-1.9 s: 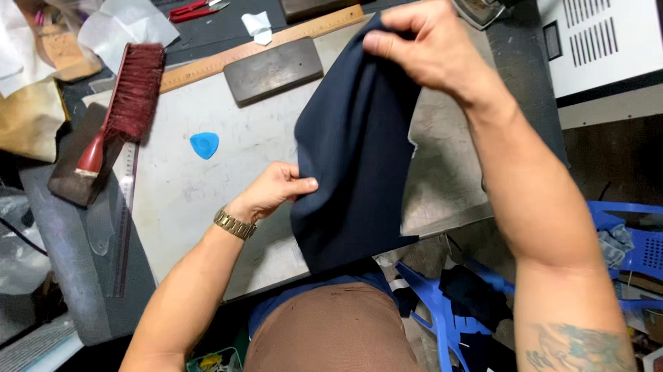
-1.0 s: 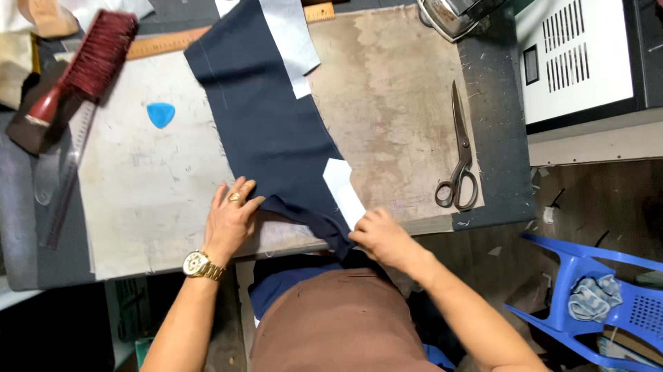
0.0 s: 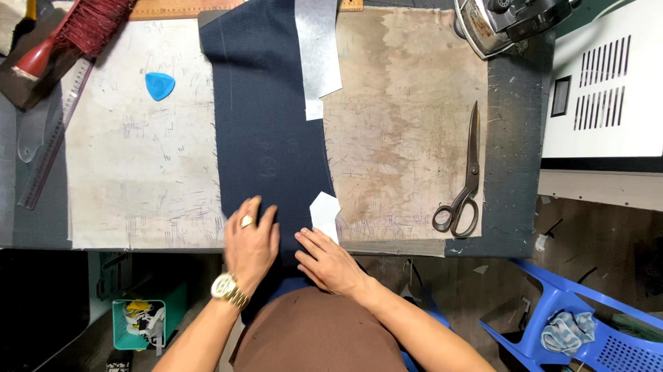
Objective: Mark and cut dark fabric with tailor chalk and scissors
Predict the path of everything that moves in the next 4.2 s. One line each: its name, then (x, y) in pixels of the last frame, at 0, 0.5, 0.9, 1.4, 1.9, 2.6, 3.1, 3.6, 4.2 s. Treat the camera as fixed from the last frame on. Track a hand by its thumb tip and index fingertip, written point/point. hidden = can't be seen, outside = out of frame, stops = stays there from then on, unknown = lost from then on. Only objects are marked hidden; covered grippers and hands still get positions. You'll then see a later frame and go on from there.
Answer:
dark navy fabric piece with white interfacing: (271, 145) (272, 135) (267, 122) stops
blue triangular tailor's chalk: (159, 85) (159, 85) (159, 85) (159, 85) (159, 85) (161, 97) (192, 223) (271, 271) (309, 222)
clear curved ruler: (31, 129) (31, 129) (31, 129) (31, 129) (31, 129) outside (53, 131) (202, 168) (298, 149)
left hand: (275, 223)/(274, 209) (294, 175)/(292, 155) (218, 183)/(214, 170) outside (13, 97)/outside outside unknown
right hand: (296, 264)/(293, 251) (287, 230)/(287, 221) (271, 237)/(272, 231) (124, 129)/(119, 122) (57, 164)/(50, 139) (155, 102)/(177, 110) (183, 232)/(181, 228) (264, 281)/(254, 277) (304, 222)/(300, 239)

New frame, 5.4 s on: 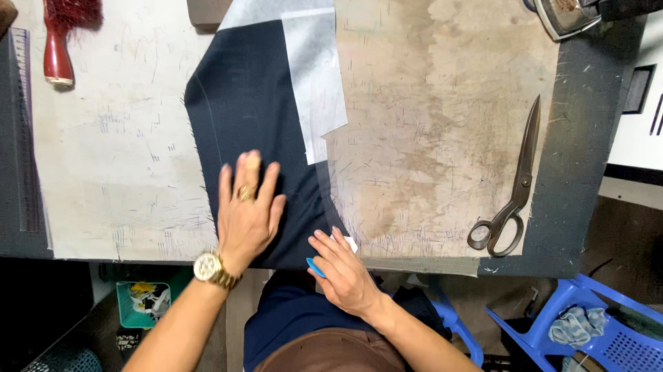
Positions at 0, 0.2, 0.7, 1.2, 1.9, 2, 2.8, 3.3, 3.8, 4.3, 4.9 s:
dark navy fabric piece with white interfacing: (264, 145) (270, 157) (241, 158) stops
blue triangular tailor's chalk: (315, 268) (346, 281) (365, 309) (386, 319) (351, 291) (363, 294) (358, 276) (355, 273) (357, 277) stops
clear curved ruler: (331, 196) (335, 192) (337, 194) (345, 187) (311, 182) (316, 187) (326, 205) stops
grey rectangular metal weight: (207, 11) (207, 11) (210, 18) outside hidden hidden hidden hidden hidden hidden hidden
left hand: (280, 194)/(275, 164) (257, 112)/(251, 80) (235, 32)/(204, 24) (199, 13)/(181, 23) (312, 186)/(303, 147) (318, 185)/(307, 146) (315, 182)/(310, 150) (315, 181)/(307, 145) stops
right hand: (312, 267)/(314, 262) (338, 281)/(339, 270) (360, 308)/(355, 298) (382, 317)/(374, 312) (346, 291)/(346, 281) (360, 292)/(359, 284) (355, 273)/(347, 265) (351, 269)/(351, 268) (354, 274)/(352, 269) stops

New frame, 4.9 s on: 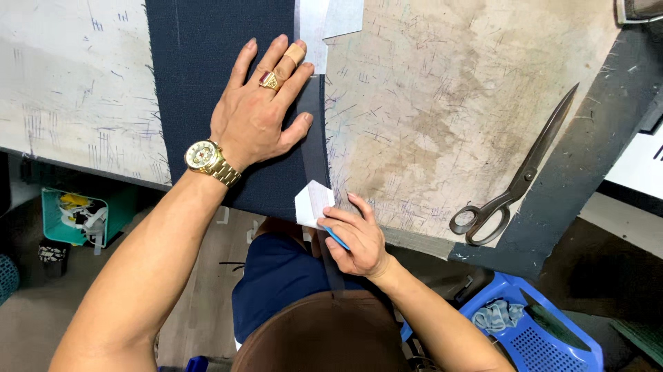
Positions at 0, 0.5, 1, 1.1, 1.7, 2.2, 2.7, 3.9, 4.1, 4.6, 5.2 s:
blue triangular tailor's chalk: (337, 239) (385, 168) (368, 144) stops
left hand: (308, 114)/(311, 67) (309, 113)/(311, 65) (309, 121)/(308, 81) (311, 121)/(307, 76) (313, 125)/(310, 80) stops
right hand: (332, 235)/(326, 227) (386, 169)/(378, 165) (368, 144)/(368, 142) (366, 148)/(368, 142) stops

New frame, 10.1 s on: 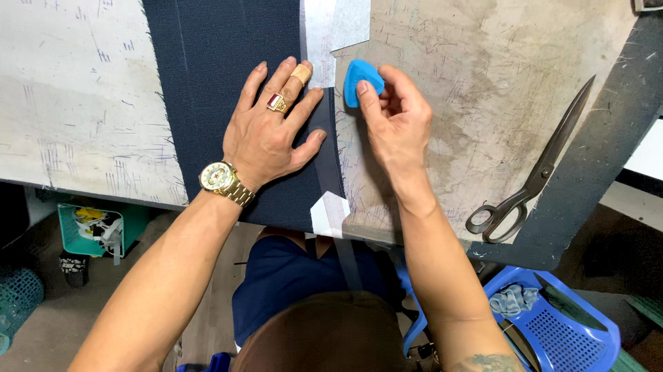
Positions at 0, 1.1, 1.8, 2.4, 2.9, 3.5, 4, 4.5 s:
blue triangular tailor's chalk: (363, 82) (353, 58) (348, 47) (343, 47) (350, 172) (395, 169) stops
left hand: (322, 129)/(320, 92) (320, 127)/(318, 91) (319, 126)/(318, 90) (320, 126)/(319, 91) (323, 126)/(321, 92) (332, 177)/(323, 140) (340, 213)/(334, 183) (342, 207)/(336, 170)
right hand: (364, 86)/(376, 69) (353, 60)/(360, 46) (347, 48)/(353, 39) (343, 49)/(346, 49) (353, 174)/(356, 165) (398, 178)/(413, 167) stops

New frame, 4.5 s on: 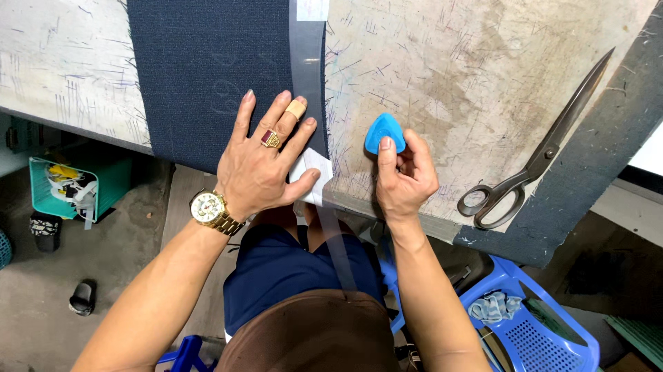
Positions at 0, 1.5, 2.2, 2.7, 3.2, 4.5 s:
blue triangular tailor's chalk: (384, 134) (371, 130) (364, 118) (341, 88) (328, 80) (423, 169)
clear curved ruler: (310, 109) (310, 110) (310, 110) (310, 110) (310, 110) (167, 66)
left hand: (321, 165)/(317, 120) (322, 168)/(317, 124) (321, 167)/(317, 123) (320, 167)/(313, 123) (320, 167)/(310, 124) (200, 194)/(172, 189)
right hand: (386, 142)/(406, 133) (374, 137)/(392, 124) (369, 126)/(385, 113) (343, 91)/(351, 78) (331, 84)/(333, 78) (488, 194)/(509, 186)

